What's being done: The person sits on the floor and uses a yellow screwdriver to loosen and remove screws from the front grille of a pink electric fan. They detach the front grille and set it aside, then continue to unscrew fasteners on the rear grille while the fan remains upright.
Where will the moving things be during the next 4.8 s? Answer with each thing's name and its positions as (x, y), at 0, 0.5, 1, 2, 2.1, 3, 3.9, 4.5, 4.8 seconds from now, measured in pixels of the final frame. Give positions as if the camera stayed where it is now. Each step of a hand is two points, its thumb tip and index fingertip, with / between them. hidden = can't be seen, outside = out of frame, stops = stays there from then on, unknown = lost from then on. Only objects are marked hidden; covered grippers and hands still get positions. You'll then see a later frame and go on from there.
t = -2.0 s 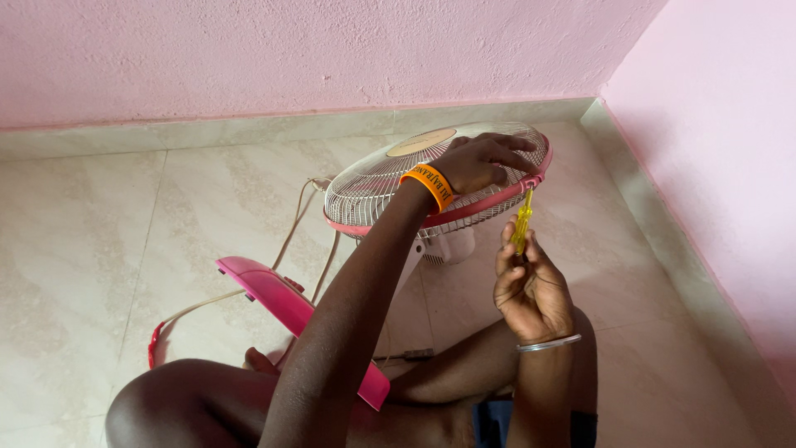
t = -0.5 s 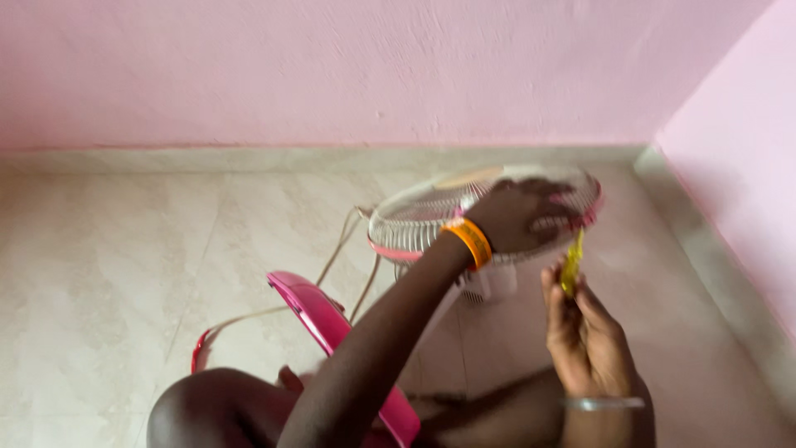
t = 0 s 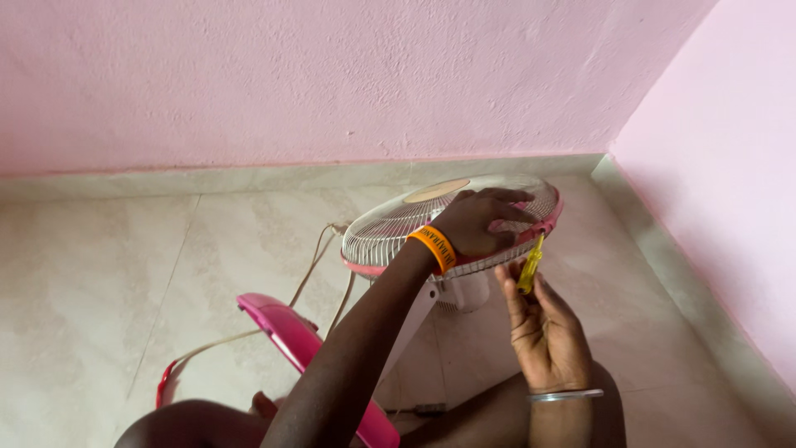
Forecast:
right hand: (543, 281)/(524, 264) (541, 280)/(522, 267) (538, 283)/(527, 273) (538, 287)/(525, 272) (537, 286)/(524, 273) (533, 282)/(520, 270) (530, 284)/(517, 273) (533, 287)/(515, 268) (529, 291)/(510, 265)

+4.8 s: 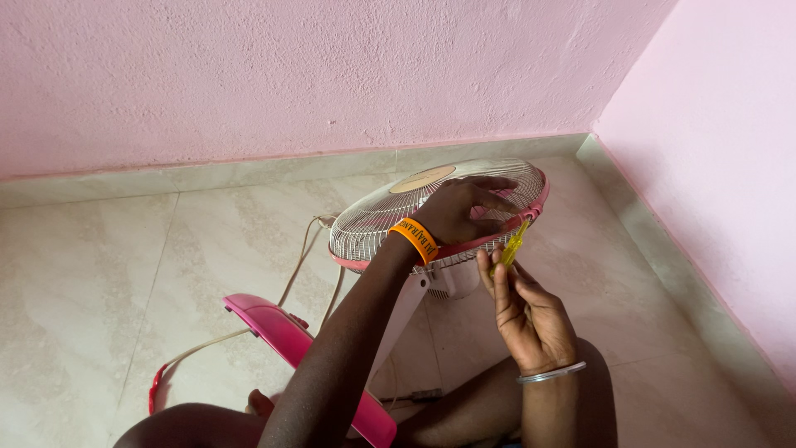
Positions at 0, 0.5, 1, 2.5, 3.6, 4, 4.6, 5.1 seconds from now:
right hand: (516, 274)/(497, 249) (519, 268)/(500, 250) (517, 269)/(505, 256) (524, 267)/(507, 250) (525, 258)/(507, 248) (531, 251)/(508, 247) (529, 252)/(505, 247) (527, 271)/(508, 251)

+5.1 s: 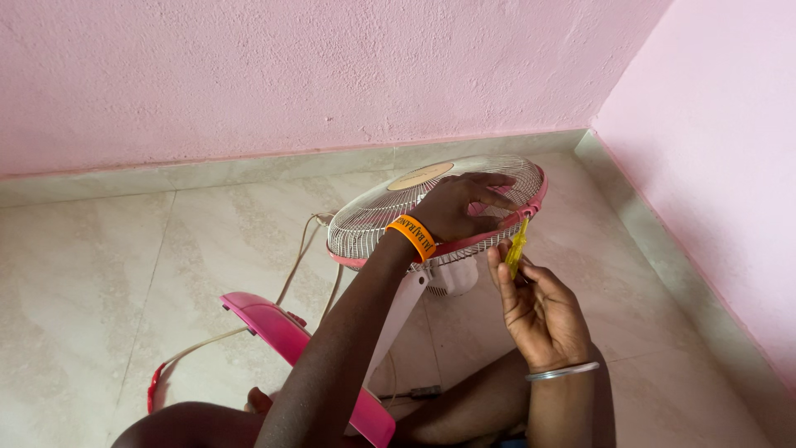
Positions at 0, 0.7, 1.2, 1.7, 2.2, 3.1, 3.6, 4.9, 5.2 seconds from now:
right hand: (528, 265)/(508, 246) (523, 259)/(505, 245) (530, 254)/(509, 243) (533, 262)/(507, 251) (543, 258)/(519, 243) (528, 251)/(510, 240) (524, 258)/(508, 242) (533, 254)/(510, 245) (532, 260)/(510, 247)

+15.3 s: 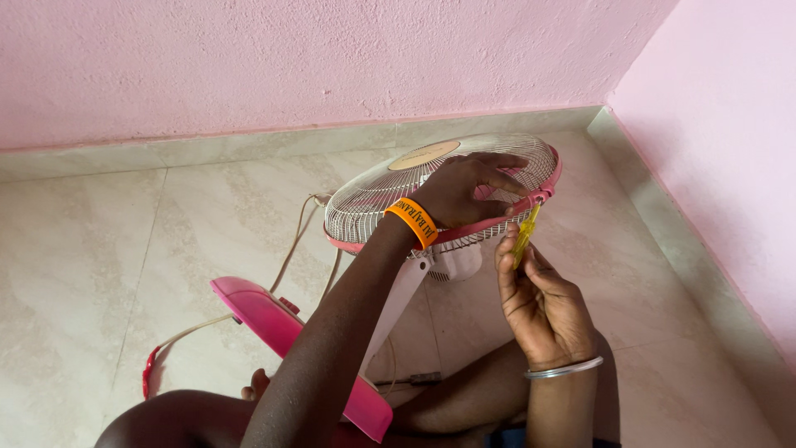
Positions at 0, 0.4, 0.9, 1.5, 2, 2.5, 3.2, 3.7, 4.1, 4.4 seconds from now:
right hand: (532, 256)/(515, 227) (537, 251)/(524, 232) (548, 241)/(537, 230) (545, 246)/(533, 235) (543, 246)/(531, 235) (538, 243)/(528, 233) (543, 244)/(525, 228) (527, 243)/(513, 234) (530, 239)/(515, 229) (535, 237)/(513, 226)

